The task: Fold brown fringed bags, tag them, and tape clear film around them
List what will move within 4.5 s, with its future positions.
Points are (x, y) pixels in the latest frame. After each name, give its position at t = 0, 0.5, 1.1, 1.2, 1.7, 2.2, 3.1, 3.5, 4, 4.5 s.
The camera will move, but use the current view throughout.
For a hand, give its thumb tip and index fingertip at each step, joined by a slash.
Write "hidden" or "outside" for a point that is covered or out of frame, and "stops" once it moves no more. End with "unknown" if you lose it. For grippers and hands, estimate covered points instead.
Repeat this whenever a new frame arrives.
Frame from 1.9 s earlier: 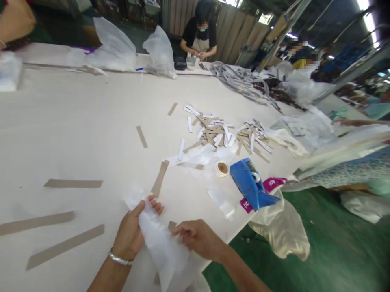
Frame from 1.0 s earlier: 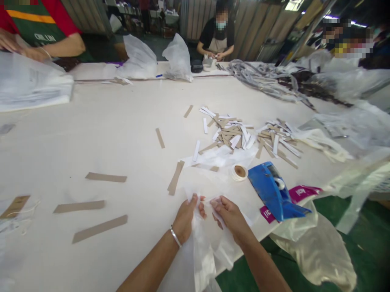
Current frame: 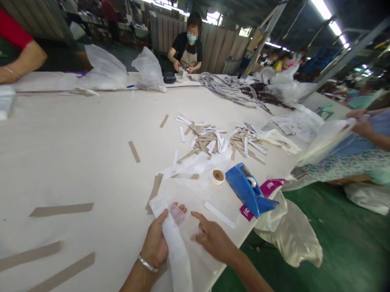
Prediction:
bunch of translucent white wrapping strips: (175, 243) (176, 238) (175, 237) (174, 238) (175, 219) (170, 217) (181, 184) (183, 187) (179, 184) (174, 187)
left hand: (172, 210)/(176, 205) (172, 208)/(173, 202) (159, 196)/(176, 198) (159, 196)/(178, 197) (178, 205)/(177, 197) (170, 195)/(171, 192) (177, 160)/(179, 159) (183, 159)/(184, 160) (180, 158)/(183, 159) (176, 161)/(176, 161)
right hand: (197, 229)/(194, 210) (200, 200)/(196, 195) (185, 215)/(176, 211) (184, 216)/(175, 211) (183, 230)/(175, 215) (204, 169)/(202, 160) (202, 160)/(204, 153) (196, 166)/(196, 153) (197, 155)/(195, 155) (196, 148)/(195, 150)

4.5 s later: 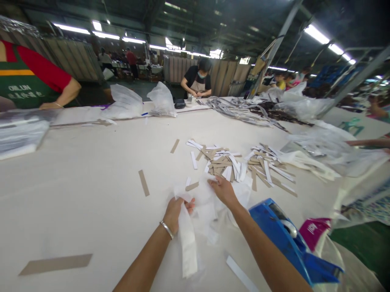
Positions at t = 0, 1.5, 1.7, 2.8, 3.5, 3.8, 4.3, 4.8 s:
bunch of translucent white wrapping strips: (186, 235) (194, 240) (189, 237) (184, 273) (187, 286) (187, 288) outside outside
translucent white wrapping strip: (208, 203) (215, 240) (211, 244) hidden hidden hidden hidden hidden
left hand: (189, 197)/(189, 197) (193, 201)/(196, 201) (188, 200)/(190, 196) (189, 222)/(192, 224) (188, 235)/(190, 233) (179, 241)/(184, 239) (179, 252)/(177, 241) (149, 255)/(158, 238)
right hand: (211, 181)/(209, 182) (225, 230)/(222, 224) (236, 252)/(233, 252) (194, 200)/(193, 202) (210, 218)/(207, 218) (206, 220)/(203, 216) (203, 220)/(199, 214) (180, 230)/(183, 232)

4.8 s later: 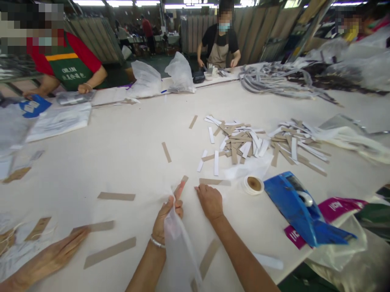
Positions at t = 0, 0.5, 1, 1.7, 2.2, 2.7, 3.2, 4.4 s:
bunch of translucent white wrapping strips: (179, 247) (194, 236) (194, 229) (194, 234) (193, 230) (185, 230) (194, 226) (185, 209)
left hand: (174, 197)/(180, 189) (198, 205)/(197, 205) (200, 205)/(200, 202) (192, 201)/(191, 188) (192, 191)/(187, 197) (198, 198)/(200, 194) (207, 215)/(209, 214) (191, 197)/(190, 189)
right hand: (198, 187)/(200, 190) (199, 175)/(196, 177) (209, 179)/(206, 179) (225, 192)/(223, 192) (217, 205)/(218, 208) (212, 199)/(208, 206) (205, 205)/(202, 205) (235, 174)/(228, 168)

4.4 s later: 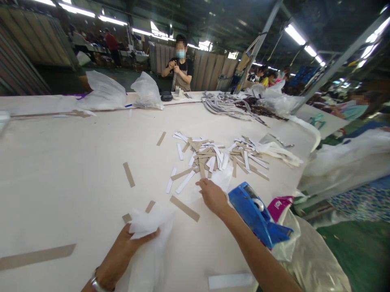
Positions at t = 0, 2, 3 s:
bunch of translucent white wrapping strips: (148, 250) (200, 204) (201, 209)
left hand: (156, 231)/(155, 219) (203, 183)/(201, 184) (201, 182)/(200, 181)
right hand: (203, 191)/(196, 186) (225, 181)/(226, 170) (219, 168)/(220, 166)

